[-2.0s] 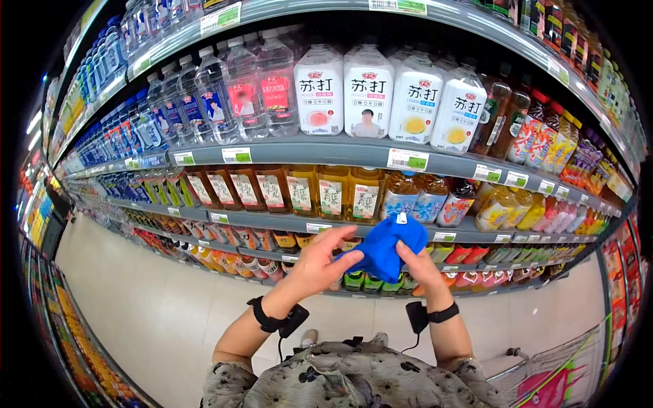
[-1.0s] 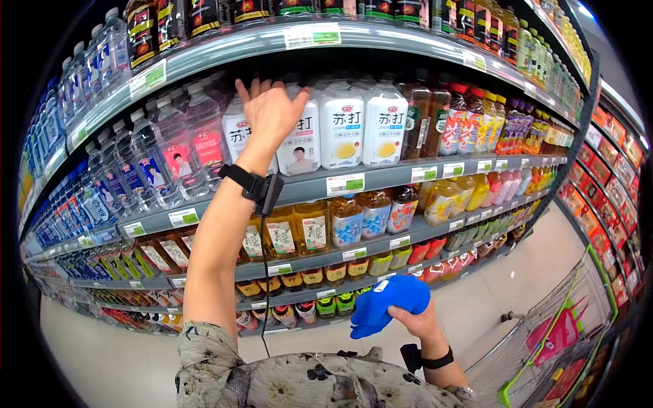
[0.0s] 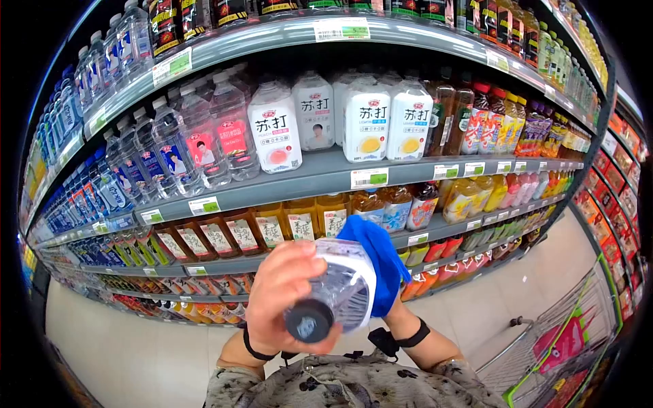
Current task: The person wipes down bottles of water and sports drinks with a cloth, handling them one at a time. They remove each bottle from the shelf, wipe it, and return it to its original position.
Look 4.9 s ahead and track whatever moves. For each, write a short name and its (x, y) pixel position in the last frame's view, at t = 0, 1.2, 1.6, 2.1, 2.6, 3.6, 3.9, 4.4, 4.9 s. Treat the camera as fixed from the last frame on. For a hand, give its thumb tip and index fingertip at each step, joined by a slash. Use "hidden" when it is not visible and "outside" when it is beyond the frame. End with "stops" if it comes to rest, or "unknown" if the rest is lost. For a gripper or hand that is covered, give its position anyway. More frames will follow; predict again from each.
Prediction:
blue cloth: (380, 260) (364, 280) (350, 249) (357, 270) (354, 318) (383, 324) (382, 323) (377, 325) (384, 326)
white soda water bottle with man's portrait: (332, 286) (313, 272) (334, 303) (336, 313) (325, 283) (323, 118) (324, 116) (322, 121) (321, 123)
left hand: (340, 318)/(308, 282) (328, 285)/(318, 263) (351, 311)/(332, 278) (338, 334)/(329, 295) (341, 308)/(314, 264) (338, 122)/(301, 102) (342, 120)/(304, 103) (332, 129)/(303, 106) (313, 122)/(297, 100)
right hand: (354, 271)/(360, 227) (333, 314)/(328, 292) (335, 264)/(336, 242) (360, 264)/(344, 254) (347, 291)/(337, 279) (390, 308)/(379, 307) (388, 309)/(378, 307) (382, 310)/(371, 307) (390, 312)/(380, 309)

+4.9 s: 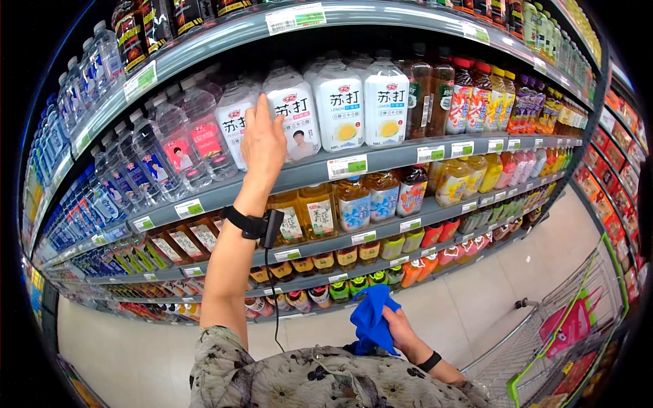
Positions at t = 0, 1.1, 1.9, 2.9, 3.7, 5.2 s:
blue cloth: (374, 317) (372, 316) (326, 310) (328, 341) (336, 287) (323, 318)
white soda water bottle with peach picture: (238, 122) (239, 136) (286, 285) (300, 305) (307, 289) (267, 255)
left hand: (281, 115)/(263, 95) (234, 103)/(216, 101) (303, 274)/(286, 258) (314, 322)/(286, 270) (318, 307)/(291, 277) (279, 271)/(255, 236)
right hand: (380, 303)/(370, 300) (379, 299)/(370, 298) (302, 308)/(297, 269) (335, 282)/(307, 286) (333, 298)/(324, 283) (331, 305)/(323, 291)

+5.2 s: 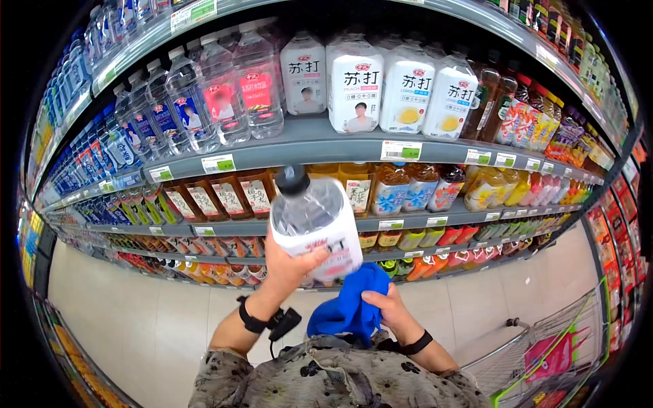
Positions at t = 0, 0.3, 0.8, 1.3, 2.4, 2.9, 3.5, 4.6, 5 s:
blue cloth: (352, 304) (362, 310) (377, 312) (370, 311) (375, 299) (377, 301) (374, 295) (376, 297) (398, 246)
white soda water bottle with peach picture: (314, 230) (292, 101) (302, 80) (305, 80) (307, 86) stops
clear bottle with pink label: (257, 84) (257, 84) (257, 84) (257, 84) (257, 84) (257, 84) (257, 84) (266, 92) (284, 171)
left hand: (325, 249)/(300, 206) (306, 107)/(272, 84) (317, 80)/(276, 65) (318, 77)/(266, 60) (302, 78)/(278, 60) (299, 116)/(276, 93) (300, 122)/(282, 100) (294, 96)/(243, 68) (315, 184)/(243, 120)
right hand: (364, 291)/(355, 275) (366, 304)/(361, 291) (382, 305)/(378, 295) (374, 303)/(370, 294) (384, 287)/(379, 276) (386, 289)/(380, 280) (380, 283)/(375, 274) (393, 276)/(380, 269) (364, 296)/(353, 228)

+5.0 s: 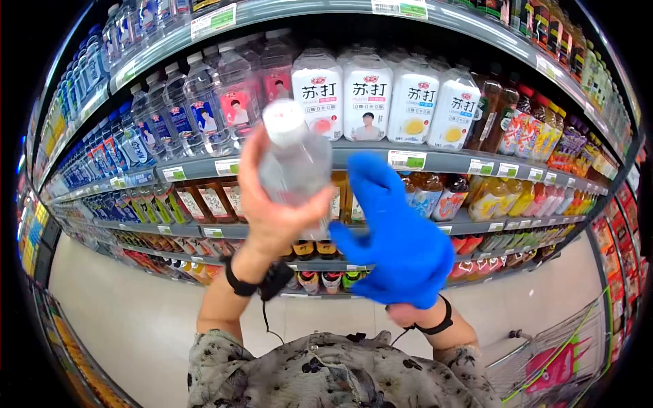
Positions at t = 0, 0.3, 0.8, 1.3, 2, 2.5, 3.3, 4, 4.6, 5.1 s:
blue cloth: (398, 243) (366, 250) (372, 244) (344, 292) (354, 306) (371, 232) (336, 299) (343, 290) (342, 299) (356, 307)
clear bottle with pink label: (296, 173) (335, 240) (335, 259) (307, 235) (336, 246) (337, 227) (305, 229) (304, 235) (241, 110) (268, 84)
left hand: (324, 186)/(260, 125) (354, 255)/(321, 210) (350, 277)/(322, 222) (319, 243)/(270, 193) (346, 278)/(338, 236) (337, 250)/(326, 225) (282, 248)/(293, 213) (342, 258)/(294, 227) (277, 129)/(231, 98) (291, 94)/(248, 76)
right hand: (365, 289)/(358, 226) (333, 261)/(338, 222) (364, 214)/(348, 214) (337, 251)/(320, 241) (354, 258)/(341, 256) (337, 241)/(344, 232) (342, 267)/(325, 262) (333, 273)/(328, 261) (331, 288)/(330, 283) (348, 295)/(345, 292)

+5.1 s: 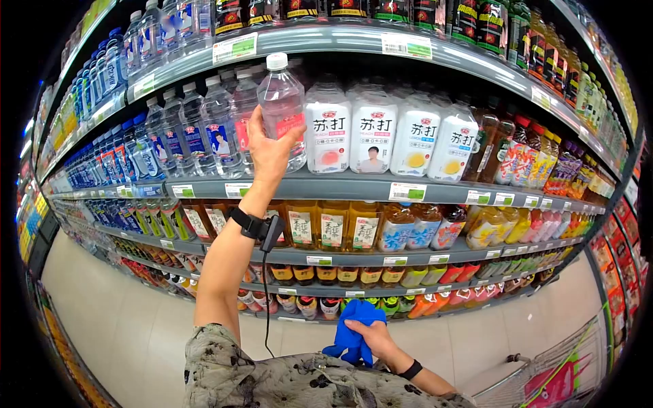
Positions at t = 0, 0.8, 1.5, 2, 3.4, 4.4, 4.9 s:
blue cloth: (356, 330) (354, 325) (361, 328) (359, 328) (361, 331) (359, 298) (369, 291)
clear bottle with pink portrait label: (245, 120) (245, 120) (245, 120) (247, 121) (244, 131) (342, 276) (344, 303)
left hand: (303, 125)/(264, 105) (295, 135)/(266, 112) (298, 150)/(270, 127) (270, 135)/(230, 124) (268, 150)/(227, 138) (358, 320)/(339, 280) (352, 333)/(340, 286)
right hand: (349, 319)/(346, 315) (348, 314)/(346, 310) (355, 317)/(354, 313) (353, 317)/(351, 313) (357, 319)/(353, 316) (322, 305)/(338, 267) (367, 292)/(352, 263)

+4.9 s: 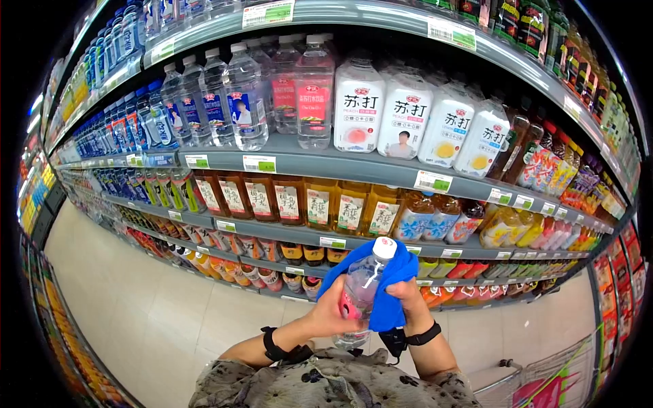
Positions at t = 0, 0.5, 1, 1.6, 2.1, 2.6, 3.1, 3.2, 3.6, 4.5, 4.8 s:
blue cloth: (390, 280) (356, 296) (370, 289) (369, 297) (336, 320) (347, 307) (349, 298) (347, 300) (345, 308) (356, 312) (356, 311)
clear bottle with pink portrait label: (361, 291) (334, 240) (350, 259) (329, 275) (325, 267) (325, 262) (303, 254) (300, 251) (258, 155) (274, 94) (275, 94)
left hand: (366, 322)/(358, 272) (348, 267)/(334, 240) (337, 280)/(335, 254) (301, 271)/(325, 260) (328, 301)/(309, 247) (342, 292)/(310, 248) (340, 282)/(306, 246) (337, 277)/(299, 241) (300, 180)/(241, 147) (293, 104)/(252, 88) (291, 102)/(254, 87)
right hand: (389, 282)/(374, 250) (346, 291)/(343, 273) (348, 294)/(359, 259) (361, 285)/(344, 272) (351, 297)/(331, 286) (351, 292)/(345, 280) (335, 302)/(340, 281) (332, 304)/(336, 282) (332, 314)/(330, 303) (345, 316)/(343, 310) (344, 316)/(343, 311)

